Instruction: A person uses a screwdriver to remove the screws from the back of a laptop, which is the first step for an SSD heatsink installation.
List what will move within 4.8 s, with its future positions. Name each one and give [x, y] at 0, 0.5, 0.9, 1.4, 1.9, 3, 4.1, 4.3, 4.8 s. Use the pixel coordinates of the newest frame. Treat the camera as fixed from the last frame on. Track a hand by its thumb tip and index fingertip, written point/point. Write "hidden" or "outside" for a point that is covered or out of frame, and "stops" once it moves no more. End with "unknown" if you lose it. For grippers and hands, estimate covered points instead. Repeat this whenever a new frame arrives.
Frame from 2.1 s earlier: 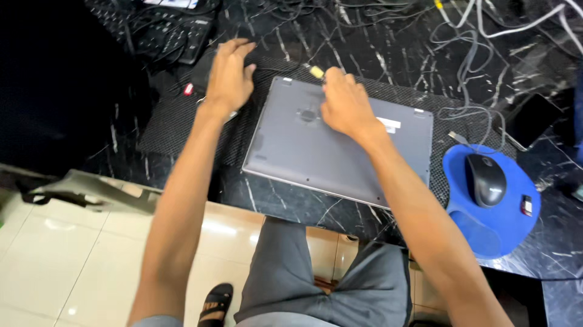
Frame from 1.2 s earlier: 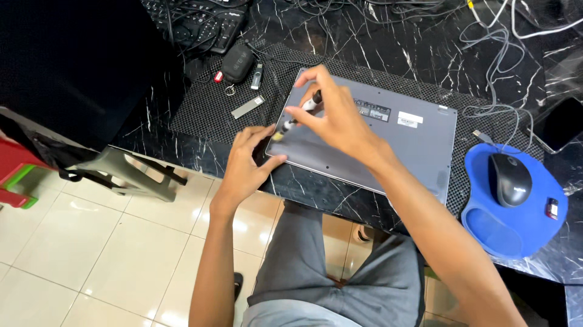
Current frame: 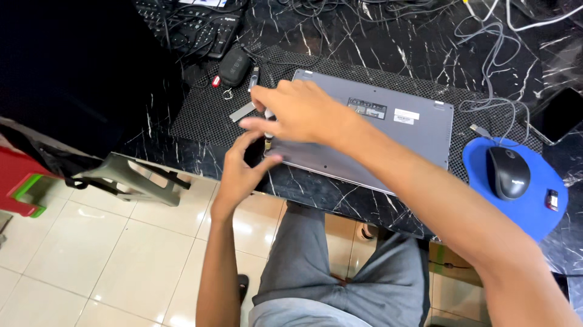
black and silver precision screwdriver with yellow tip: [269, 124] [252, 127] [258, 121] [259, 124] [255, 123] [264, 127] [271, 123] [270, 124] [267, 118]
left hand: [281, 158]/[265, 134] [263, 117]/[255, 127] [279, 123]/[262, 115] [280, 125]/[271, 119] [278, 122]/[254, 120] [266, 145]/[253, 131] [268, 151]/[268, 149] [267, 151]/[267, 148] [264, 147]/[263, 145]
right hand: [252, 123]/[265, 109] [240, 112]/[245, 115] [258, 95]/[243, 89] [254, 96]/[238, 80] [251, 97]/[233, 74] [250, 114]/[251, 90] [267, 121]/[261, 108] [264, 124]/[260, 107] [257, 121]/[258, 106]

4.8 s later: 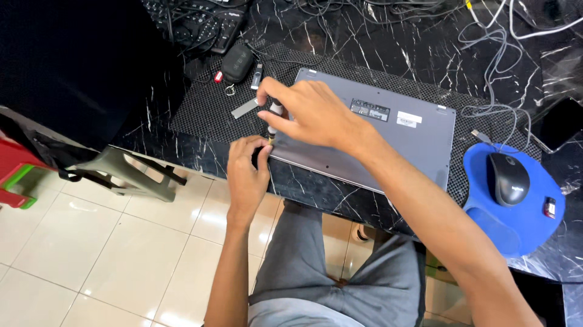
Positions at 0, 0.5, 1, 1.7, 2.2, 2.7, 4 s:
black and silver precision screwdriver with yellow tip: [274, 116] [355, 92] [374, 110] [373, 157] [342, 158] [341, 150] hidden
left hand: [268, 146]/[268, 144] [284, 109]/[292, 110] [334, 114]/[332, 115] [339, 189]/[337, 152] [340, 185]/[335, 160] [340, 184]/[334, 159] [353, 146]/[368, 131]
right hand: [264, 119]/[266, 104] [367, 70]/[378, 83] [393, 92]/[393, 102] [377, 150]/[392, 146] [339, 157]/[340, 148] [343, 151]/[329, 137] [350, 125]/[342, 101]

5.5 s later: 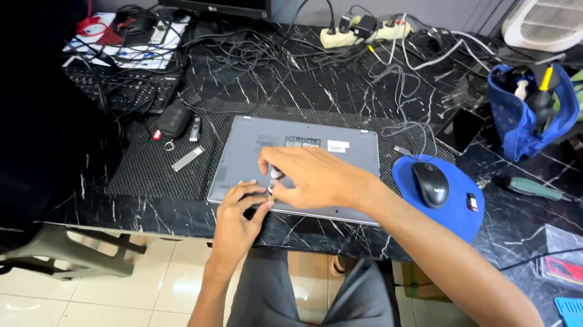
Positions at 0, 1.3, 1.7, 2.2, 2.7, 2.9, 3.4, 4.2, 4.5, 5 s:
black and silver precision screwdriver with yellow tip: [274, 179] [386, 192] [380, 211] [362, 207] [344, 200] [349, 202] [346, 201] [343, 201] [338, 198] [341, 195]
left hand: [274, 203]/[269, 200] [349, 204]/[344, 197] [343, 227]/[342, 200] [341, 222]/[339, 206] [342, 224]/[337, 208] [349, 228]/[342, 200] [355, 182]/[344, 186] [353, 197]/[345, 193] [346, 207]/[343, 203] [357, 196]/[349, 186]
right hand: [276, 183]/[260, 166] [395, 170]/[401, 177] [387, 202]/[398, 208] [363, 197]/[377, 201] [347, 206]/[331, 184] [346, 190]/[350, 185] [341, 183]/[338, 169] [339, 177]/[337, 164] stops

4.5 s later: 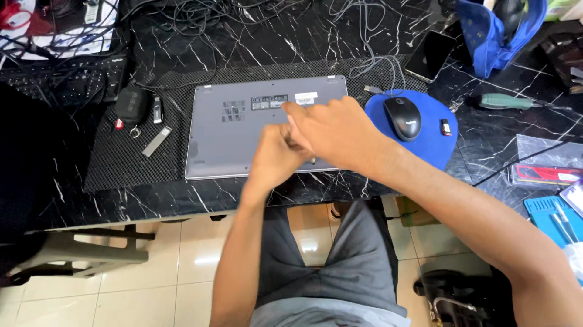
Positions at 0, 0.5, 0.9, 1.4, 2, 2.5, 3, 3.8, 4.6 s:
black and silver precision screwdriver with yellow tip: [305, 145] [307, 142] [308, 139] [320, 135] [359, 116] [399, 124] [405, 140] [379, 136] [375, 136]
left hand: [318, 153]/[313, 150] [325, 140]/[315, 132] [315, 142]/[301, 144] [317, 167]/[316, 162] [300, 141]/[302, 141] [357, 143]/[362, 142] [355, 166]/[358, 142] [355, 171]/[356, 140] [355, 170]/[357, 153]
right hand: [296, 124]/[295, 111] [301, 124]/[299, 111] [291, 139]/[302, 120] [319, 133]/[319, 121] [373, 104]/[369, 96] [410, 110]/[407, 106] [411, 135]/[413, 130] [365, 138]/[378, 131] [369, 126]/[375, 121]

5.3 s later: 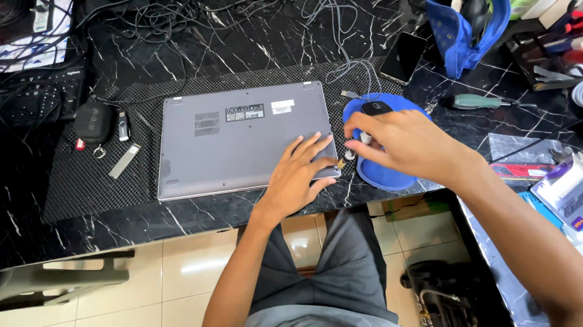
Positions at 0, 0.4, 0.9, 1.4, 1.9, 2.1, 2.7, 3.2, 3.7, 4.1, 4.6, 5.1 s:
black and silver precision screwdriver with yellow tip: [357, 146] [352, 152] [356, 145] [352, 146] [351, 146] [352, 143] [358, 146] [357, 146] [357, 148] [360, 148] [362, 148] [370, 116]
left hand: [333, 181]/[337, 164] [335, 182]/[335, 154] [334, 185]/[329, 141] [332, 184]/[329, 140] [335, 183]/[330, 140] [335, 183]/[328, 140] [335, 184]/[331, 142] [347, 185]/[337, 167] [345, 173]/[339, 170] [344, 171]/[338, 166] [338, 174]/[338, 171] [325, 140]/[325, 143]
right hand: [353, 146]/[352, 133] [352, 155]/[347, 147] [341, 146]/[355, 136] [361, 163]/[347, 141] [356, 150]/[339, 139] [336, 139]/[347, 130] [350, 153]/[353, 146] [376, 158]/[353, 140] [365, 154]/[354, 144] [379, 158]/[357, 141] [352, 160]/[355, 139] [370, 119]/[377, 107]

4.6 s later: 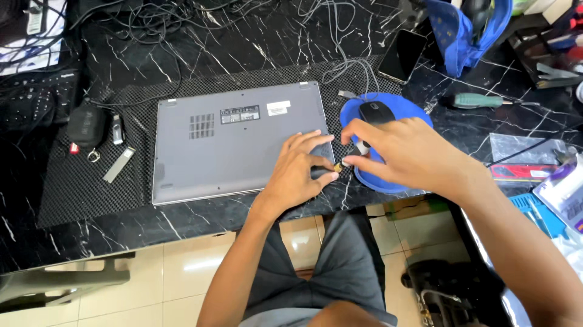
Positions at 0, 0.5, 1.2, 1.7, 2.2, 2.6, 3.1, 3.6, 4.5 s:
black and silver precision screwdriver with yellow tip: [358, 151] [365, 118] [362, 113] [364, 115] [354, 119] [338, 114] [334, 116] [341, 113] [340, 113]
left hand: [335, 177]/[335, 174] [321, 143]/[320, 146] [317, 120]/[319, 114] [339, 154]/[318, 118] [338, 161]/[320, 127] [335, 161]/[321, 128] [336, 161]/[321, 127] [337, 161]/[325, 133] [337, 163]/[311, 125]
right hand: [348, 164]/[351, 141] [366, 122]/[373, 109] [366, 114]/[372, 101] [367, 118]/[375, 107] [355, 126]/[359, 112] [341, 118]/[327, 94] [330, 120]/[328, 106] [341, 117]/[329, 94] [327, 100]/[340, 103]

